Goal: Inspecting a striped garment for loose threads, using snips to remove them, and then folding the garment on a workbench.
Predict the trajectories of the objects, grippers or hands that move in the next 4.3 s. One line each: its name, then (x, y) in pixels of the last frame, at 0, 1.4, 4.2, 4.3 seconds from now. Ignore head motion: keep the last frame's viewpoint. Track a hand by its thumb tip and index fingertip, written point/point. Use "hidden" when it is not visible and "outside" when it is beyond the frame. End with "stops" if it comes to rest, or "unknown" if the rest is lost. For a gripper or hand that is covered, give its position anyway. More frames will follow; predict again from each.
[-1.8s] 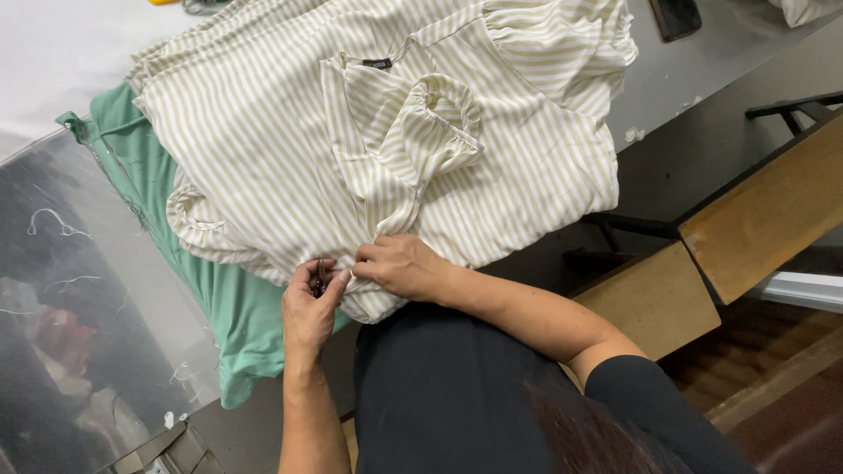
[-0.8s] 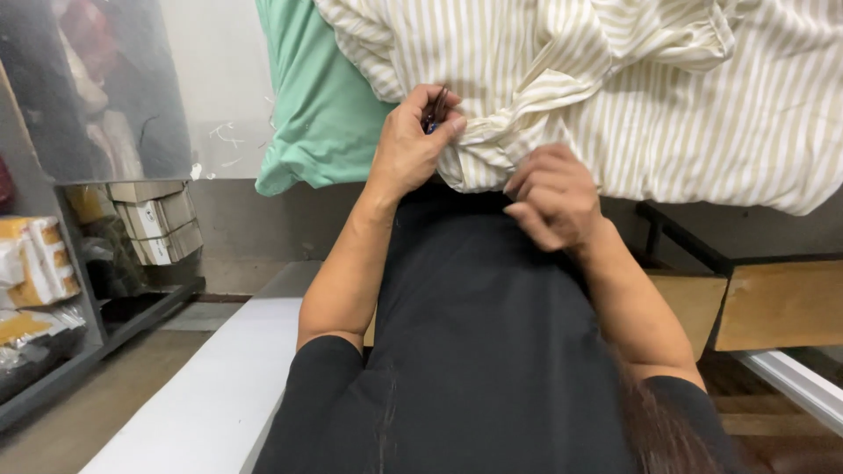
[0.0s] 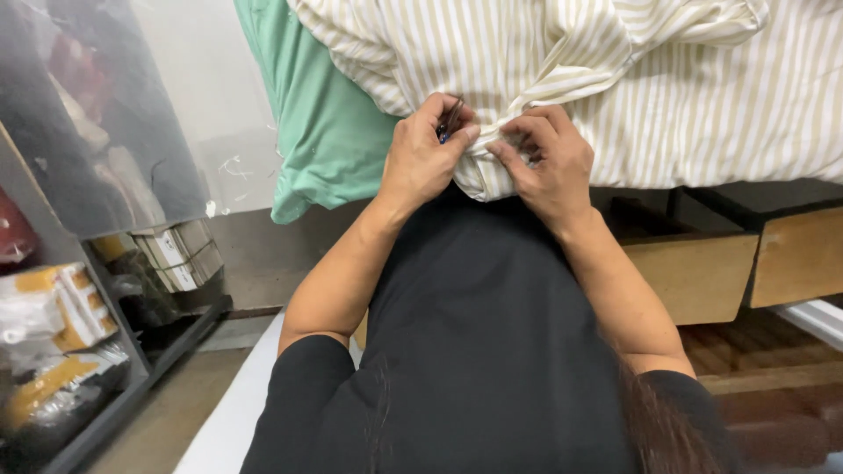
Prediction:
cream striped blouse: (566, 59) (605, 30) hidden outside
small dark thread snips: (448, 121) (479, 128) hidden hidden
left hand: (476, 128)/(469, 116) (517, 131)/(501, 104) unknown
right hand: (495, 137)/(506, 125) (567, 236)/(580, 227) outside outside

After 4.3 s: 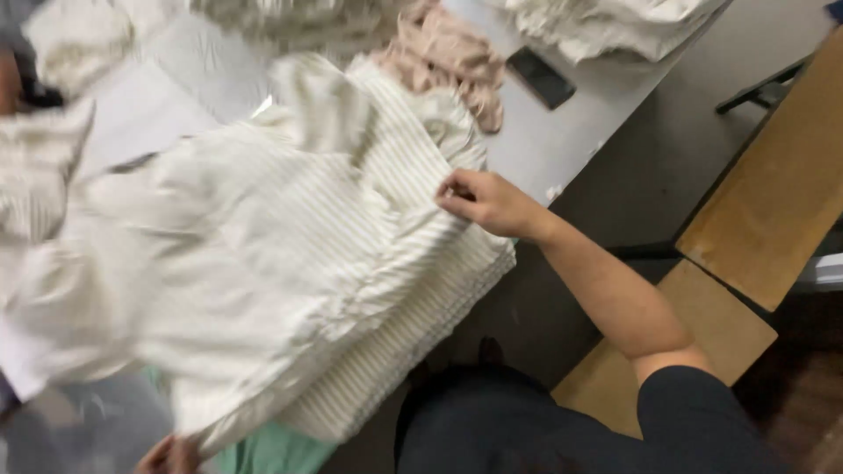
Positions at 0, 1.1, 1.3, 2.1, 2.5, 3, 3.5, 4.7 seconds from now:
cream striped blouse: (244, 257) (290, 289) (290, 289) (318, 287) (313, 278) (320, 282) (315, 273) (310, 283)
small dark thread snips: hidden outside (196, 454) (219, 379) (222, 381) (232, 378) (224, 377) (218, 378)
left hand: (203, 409)/(200, 412) outside/(151, 467) (180, 376)/(187, 368) (216, 363)/(222, 360) (220, 363)/(226, 359) (234, 361)/(232, 361) (229, 358)/(229, 359) (218, 361)/(223, 360)
right hand: (442, 192)/(440, 192) (486, 209)/(486, 204) (432, 194)/(432, 186) (415, 137)/(416, 105) (375, 117)/(376, 110) (378, 234)/(378, 232) (376, 243)/(379, 233) unknown

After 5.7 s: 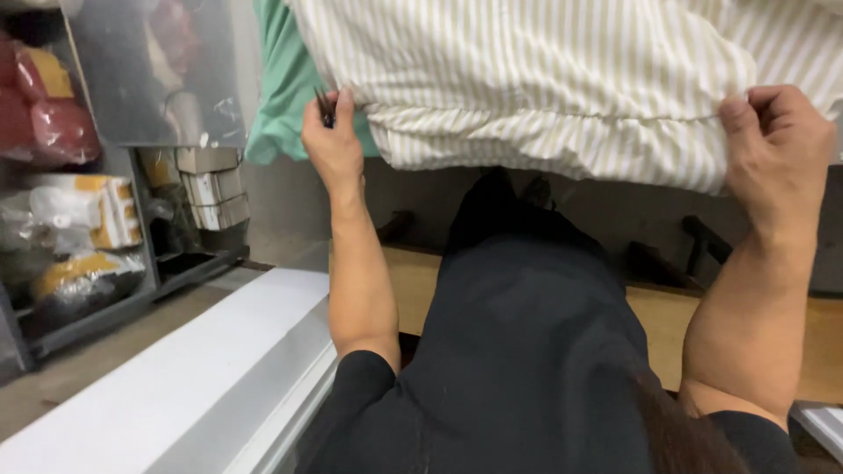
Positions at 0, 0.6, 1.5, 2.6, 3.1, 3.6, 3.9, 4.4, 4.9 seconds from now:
cream striped blouse: (527, 59) (572, 73) (560, 65) (561, 78) (536, 82) (553, 74) (553, 71) (545, 71) (537, 76)
small dark thread snips: (327, 109) (333, 116) (348, 76) (395, 80) (377, 108) (398, 100) (401, 99) (396, 100) (383, 107)
left hand: (343, 96)/(341, 106) (359, 107)/(348, 116) (358, 78)/(336, 64) (411, 80)/(399, 64) (392, 104)/(384, 91) (411, 117)/(402, 63) (414, 117)/(405, 63) (411, 114)/(401, 66) (404, 115)/(395, 70)
right hand: (730, 101)/(735, 111) outside/(825, 88) (438, 116)/(437, 88) (459, 85)/(454, 91) (425, 164)/(406, 152) (420, 98)/(423, 100) (424, 85)/(426, 91) (414, 100)/(419, 89) (429, 153)/(445, 178)

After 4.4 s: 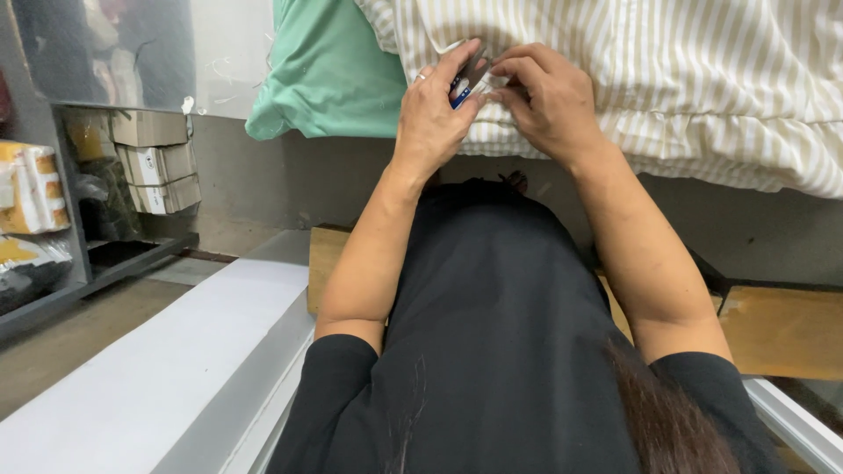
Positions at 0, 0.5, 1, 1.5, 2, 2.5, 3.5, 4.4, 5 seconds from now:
cream striped blouse: (626, 66) (621, 70) (618, 76) (615, 83) (620, 83) (619, 84) (621, 82) (632, 78) (618, 73)
small dark thread snips: (465, 82) (456, 88) (433, 103) (462, 112) (456, 107) (473, 103) (467, 101) (419, 85) (385, 74)
left hand: (480, 98)/(478, 44) (479, 99)/(475, 47) (455, 106)/(448, 66) (477, 117)/(464, 94) (477, 111)/(463, 87) (456, 105)/(476, 80) (480, 92)/(479, 89) (429, 79)/(427, 125) (409, 48)/(413, 74)
right hand: (489, 83)/(499, 72) (527, 144)/(524, 171) (468, 104)/(475, 69) (474, 110)/(473, 74) (472, 112)/(474, 70) (477, 100)/(477, 63) (472, 101)/(479, 65) (476, 99)/(489, 71) (495, 78)/(489, 69)

